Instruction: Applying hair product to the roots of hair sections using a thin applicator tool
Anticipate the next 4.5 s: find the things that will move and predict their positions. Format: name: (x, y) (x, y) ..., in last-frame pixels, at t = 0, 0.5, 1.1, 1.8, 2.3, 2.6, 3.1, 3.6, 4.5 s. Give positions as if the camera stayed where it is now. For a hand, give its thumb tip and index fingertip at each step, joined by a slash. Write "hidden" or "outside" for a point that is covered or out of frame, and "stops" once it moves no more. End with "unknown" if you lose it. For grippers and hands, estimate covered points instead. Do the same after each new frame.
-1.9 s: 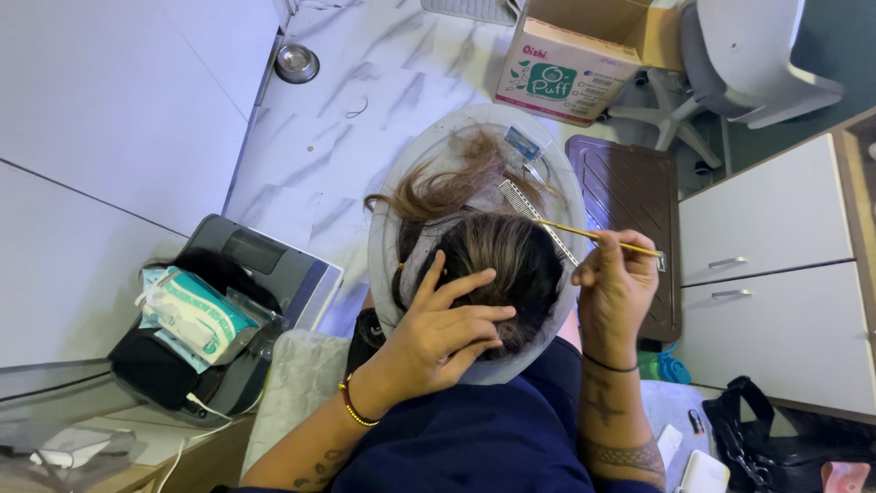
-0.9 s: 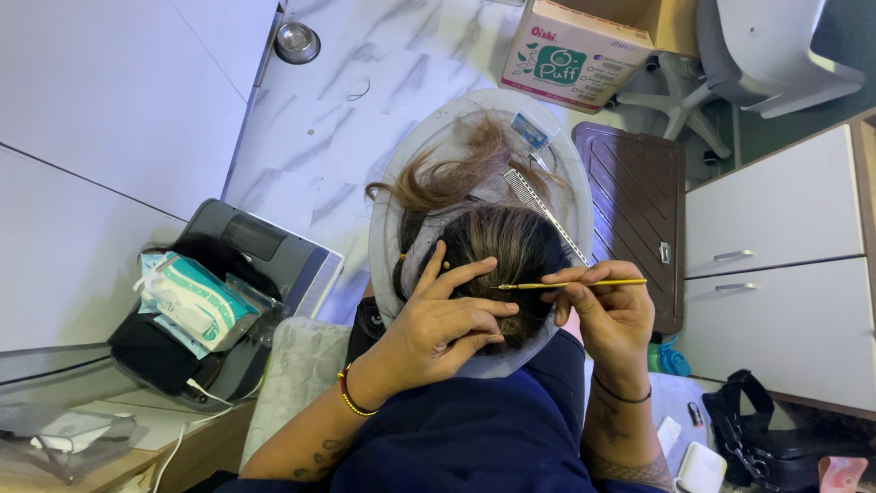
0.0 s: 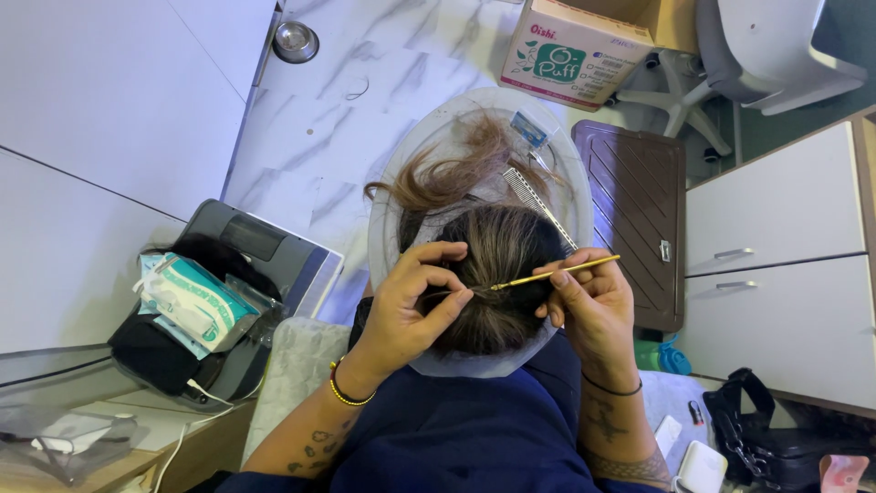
thin yellow applicator tool: (554, 273) (555, 272) (565, 275) (571, 249) (594, 216) (587, 269) (571, 276) (556, 261) (554, 267)
left hand: (469, 292)/(461, 289) (461, 293)/(459, 297) (468, 294)/(464, 300) (469, 297)/(461, 302) (502, 343)/(495, 346) (508, 338)/(499, 338) (506, 340)/(497, 340) (506, 339)/(499, 338) (459, 282)/(458, 289)
right hand: (559, 273)/(572, 261) (559, 273)/(572, 262) (568, 273)/(582, 264) (574, 245)/(591, 242) (595, 212)/(606, 215) (599, 264)/(610, 256) (573, 279)/(596, 267) (562, 259)/(573, 251) (561, 264)/(574, 256)

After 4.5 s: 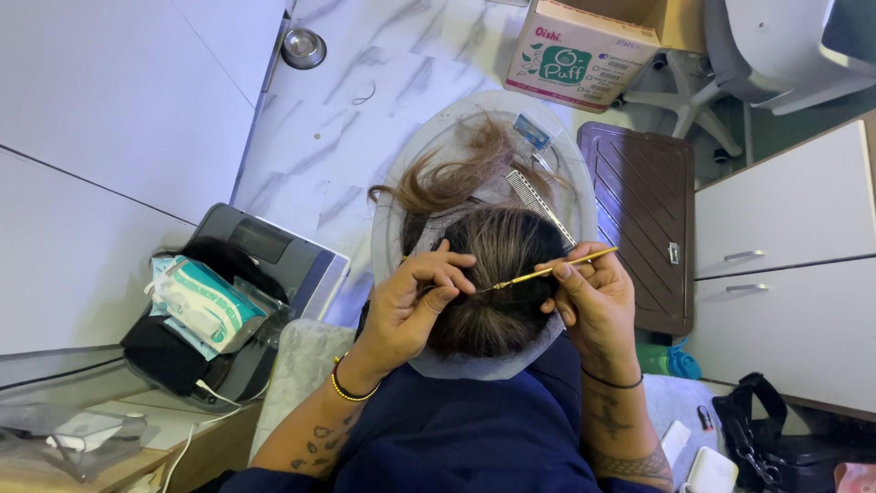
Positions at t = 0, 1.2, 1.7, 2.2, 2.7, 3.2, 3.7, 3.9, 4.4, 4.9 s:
thin yellow applicator tool: (554, 268) (568, 277) (574, 246) (619, 231) (610, 272) (574, 283) (568, 272) (556, 269) stops
left hand: (456, 283)/(455, 289) (454, 282)/(453, 291) (465, 294)/(461, 299) (475, 253)/(471, 258) (470, 314)/(469, 317) (495, 336)/(489, 337) (497, 338)/(488, 337) (492, 337)/(486, 336) (476, 291)/(468, 287) (455, 276)/(454, 282)
right hand: (561, 265)/(575, 257) (575, 269)/(586, 266) (581, 241)/(597, 240) (631, 227)/(637, 234) (627, 267)/(627, 263) (580, 284)/(597, 272) (575, 271)/(588, 262) (564, 265)/(576, 258) stops

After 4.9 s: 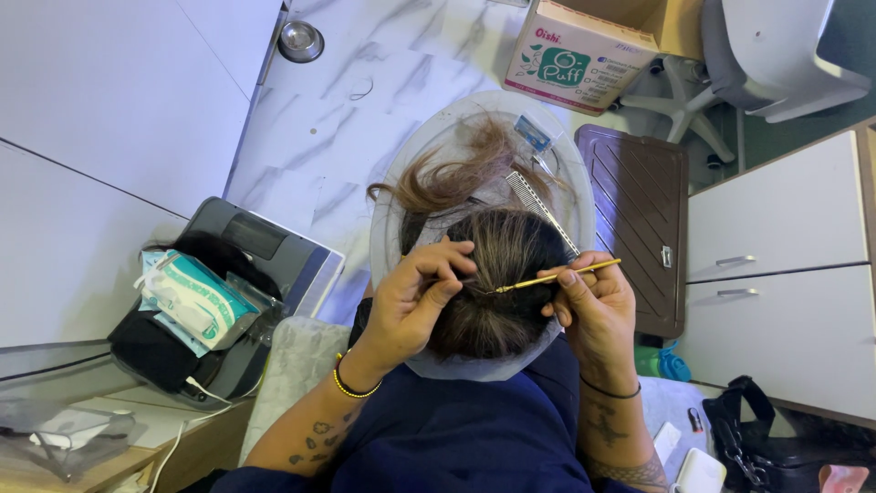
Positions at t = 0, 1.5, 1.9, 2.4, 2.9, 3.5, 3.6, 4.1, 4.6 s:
thin yellow applicator tool: (558, 275) (589, 234) (627, 256) (572, 280) (573, 280) (562, 280) stops
left hand: (458, 277)/(457, 283) (466, 306)/(462, 313) (501, 343)/(491, 344) (503, 344)/(495, 343) (503, 345)/(496, 343) (470, 297)/(464, 292) (470, 294)/(463, 289) (442, 267)/(439, 274) (473, 302)/(463, 304)
right hand: (566, 272)/(577, 264) (601, 227)/(613, 230) (637, 250)/(629, 251) (578, 281)/(595, 271) (578, 278)/(593, 271) (569, 280)/(582, 270) stops

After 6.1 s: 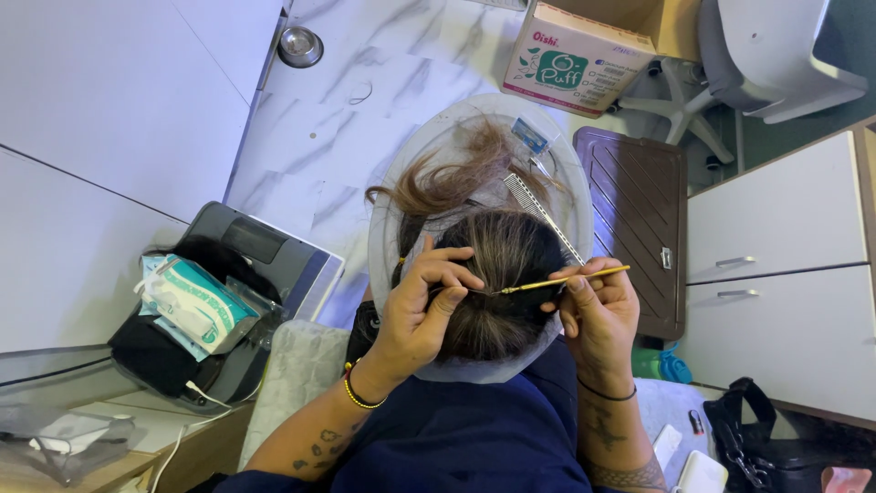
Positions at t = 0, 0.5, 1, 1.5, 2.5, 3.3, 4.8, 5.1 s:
thin yellow applicator tool: (565, 279) (560, 286) (577, 276) (620, 238) (565, 278) (552, 281) (586, 253) (612, 245)
left hand: (462, 284)/(461, 294) (444, 282)/(448, 291) (450, 285)/(450, 295) (496, 342)/(489, 344) (505, 347)/(496, 346) (474, 283)/(466, 279) (476, 296)/(470, 305) (466, 292)/(462, 299)
right hand: (577, 275)/(590, 269) (569, 286)/(584, 277) (591, 271)/(605, 268) (629, 237)/(634, 240) (578, 277)/(587, 269) (565, 277)/(575, 270) (600, 250)/(614, 251) (624, 244)/(632, 247)

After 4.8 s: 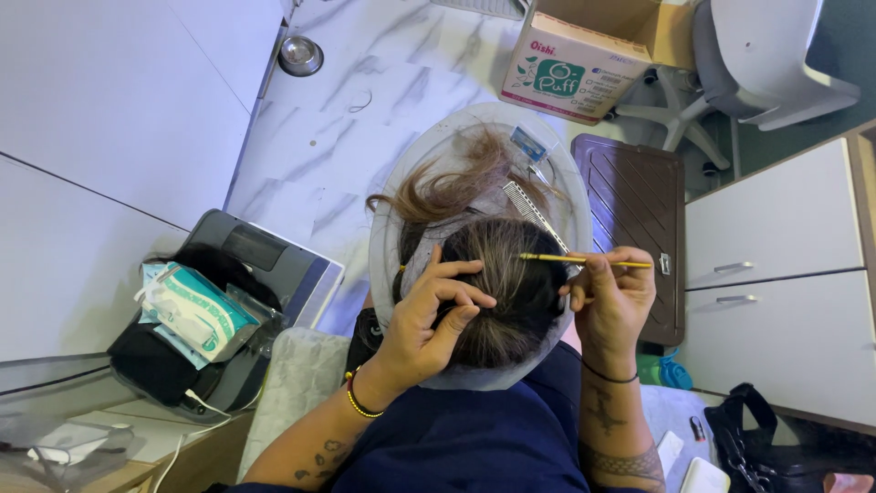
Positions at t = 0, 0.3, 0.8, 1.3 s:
thin yellow applicator tool: (586, 260) (611, 252) (611, 259) (570, 296)
left hand: (477, 304)/(471, 313) (467, 300)/(463, 307) (504, 349)/(497, 351) (499, 351)/(491, 353)
right hand: (599, 258)/(613, 259) (623, 251)/(631, 255) (619, 259)/(621, 261) (579, 299)/(596, 290)

